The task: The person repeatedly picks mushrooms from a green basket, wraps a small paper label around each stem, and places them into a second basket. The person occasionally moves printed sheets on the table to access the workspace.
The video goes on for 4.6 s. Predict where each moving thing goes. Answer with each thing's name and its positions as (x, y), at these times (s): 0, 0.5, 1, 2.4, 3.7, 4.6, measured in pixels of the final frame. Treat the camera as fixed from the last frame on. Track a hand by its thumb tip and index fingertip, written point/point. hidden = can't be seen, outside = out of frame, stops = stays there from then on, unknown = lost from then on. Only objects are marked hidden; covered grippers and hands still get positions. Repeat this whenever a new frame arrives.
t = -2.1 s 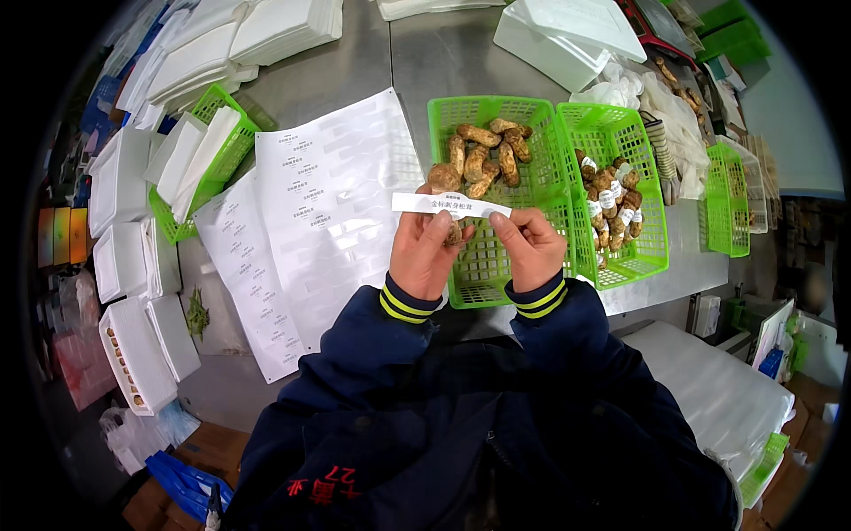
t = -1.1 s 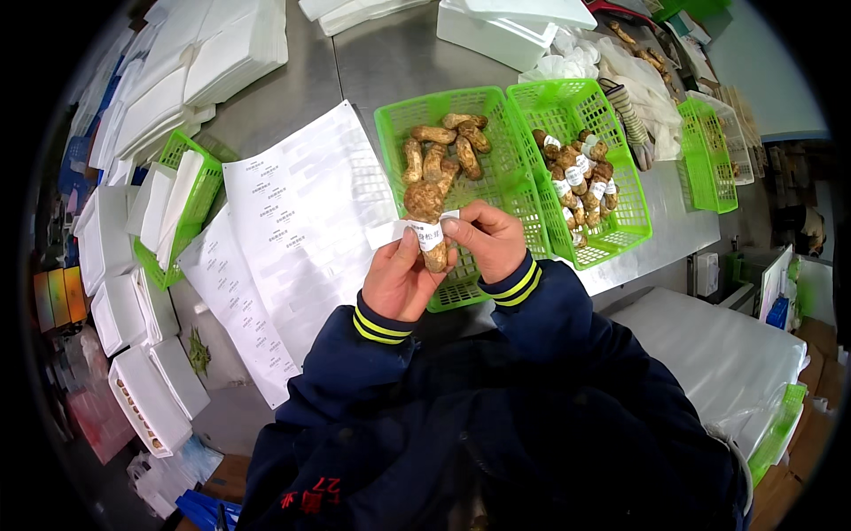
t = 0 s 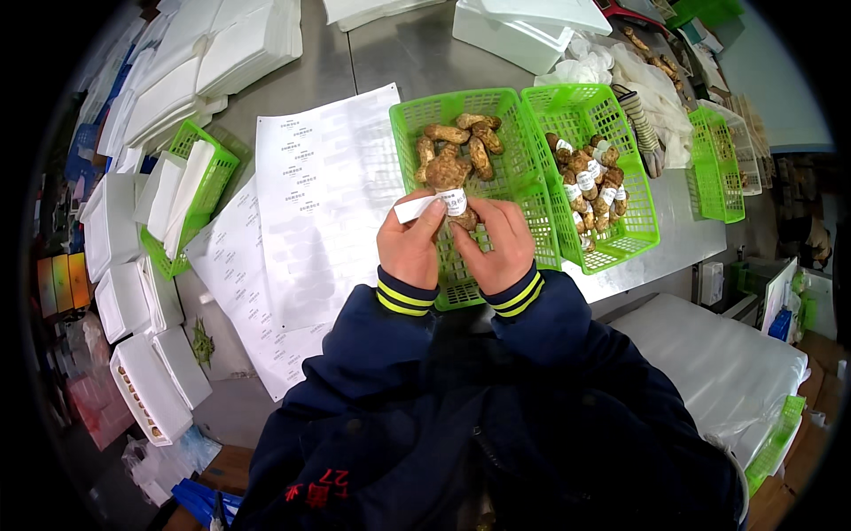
brown mushroom with thick cap: (452, 192) (449, 205) (475, 244) hidden hidden hidden
white printed label strip: (452, 202) (450, 212) (478, 251) hidden hidden hidden
white printed label strip: hidden hidden hidden (299, 237) (302, 252) (491, 194)
white label sheet, mostly peeled: (332, 206) (332, 206) (332, 206) (351, 233) (315, 236) (335, 202)
left hand: (435, 206)/(429, 189) (431, 212)/(428, 187) (467, 253)/(480, 199) (294, 261)/(296, 251) (295, 265)/(287, 254) (415, 221)/(407, 200)
right hand: (463, 228)/(475, 200) (461, 245)/(455, 221) (504, 271)/(454, 271) (347, 247)/(347, 241) (324, 247)/(318, 242) (531, 213)/(534, 216)

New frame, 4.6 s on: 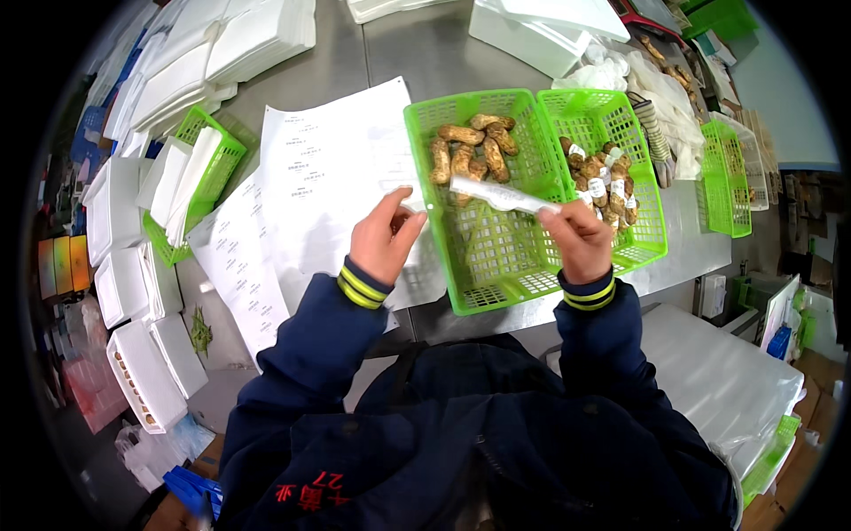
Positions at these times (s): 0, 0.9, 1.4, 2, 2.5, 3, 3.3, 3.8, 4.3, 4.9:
short brown mushroom: (472, 178) (470, 183) (461, 208) (464, 221) (506, 249) (478, 273) (478, 273) (478, 273) (478, 273) hidden
mushroom with dark brown cap: (460, 162) (460, 162) (460, 162) (460, 162) (460, 162) (474, 179) (483, 192) (457, 202) (469, 216) (499, 226)
white printed label strip: (503, 196) (541, 173) (517, 123) (493, 128) (556, 130) (578, 146) (537, 166) (462, 217) (470, 223) (493, 230)
left hand: (424, 219)/(416, 198) (463, 197)/(464, 178) (459, 229)/(451, 195) (459, 241)/(454, 207) (502, 250)/(497, 235) (461, 167)/(454, 158) (485, 184)/(482, 173) (466, 237)/(459, 183) (445, 218)/(460, 196) (476, 223)/(502, 219)
right hand: (543, 217)/(545, 221) (579, 207)/(570, 212) (513, 209)/(526, 170) (494, 212)/(515, 169) (556, 193)/(566, 170) (576, 209)/(584, 187) (573, 207)/(564, 206) (514, 224)/(508, 230) (497, 226)/(499, 226) (506, 231)/(507, 230)

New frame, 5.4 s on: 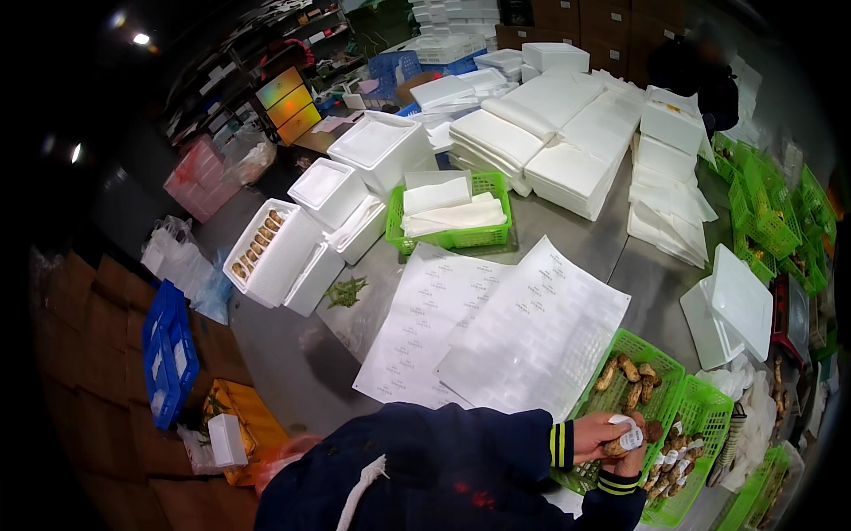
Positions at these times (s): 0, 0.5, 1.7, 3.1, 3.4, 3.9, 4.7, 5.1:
mushroom with dark brown cap: (630, 438) (634, 388) (636, 430) hidden hidden hidden hidden hidden
white printed label strip: (630, 437) (623, 389) (620, 428) hidden hidden hidden hidden hidden
white printed label strip: hidden hidden hidden (506, 310) (506, 310) (494, 316) (540, 343) (562, 382)
left hand: (626, 423)/(642, 428) (615, 381)/(621, 374) (625, 420)/(636, 418) (476, 328)/(474, 318) (487, 312)/(489, 309) (484, 318)/(487, 312) (513, 349)/(516, 350) (537, 374)/(537, 376)
right hand: (636, 430)/(636, 414) (602, 410)/(626, 403) (616, 454)/(605, 433) (525, 359)/(530, 341) (507, 322)/(510, 312) (495, 316)/(497, 310) (519, 366)/(521, 355) (593, 393)/(605, 386)

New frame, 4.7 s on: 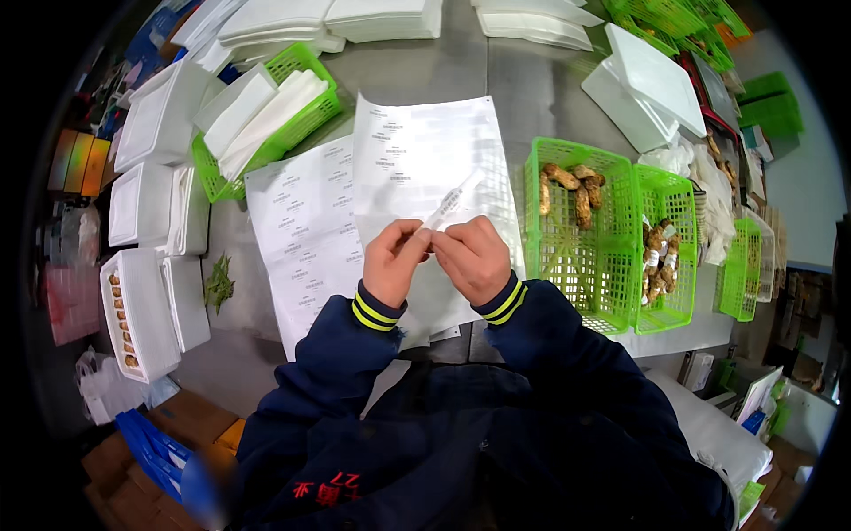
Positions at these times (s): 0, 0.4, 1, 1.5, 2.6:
tan mushroom: (544, 194) (544, 194) (534, 177) (571, 224) (563, 234)
white printed label strip: (449, 203) (501, 232) (626, 231) (617, 227) (546, 241)
left hand: (423, 232)/(427, 230) (472, 247)/(473, 247) (543, 200)/(547, 183) (573, 225)/(565, 211) (549, 238)/(558, 227)
right hand: (444, 248)/(439, 236) (550, 232)/(556, 216) (661, 270)/(659, 272) (659, 260)/(653, 260) (588, 249)/(587, 249)

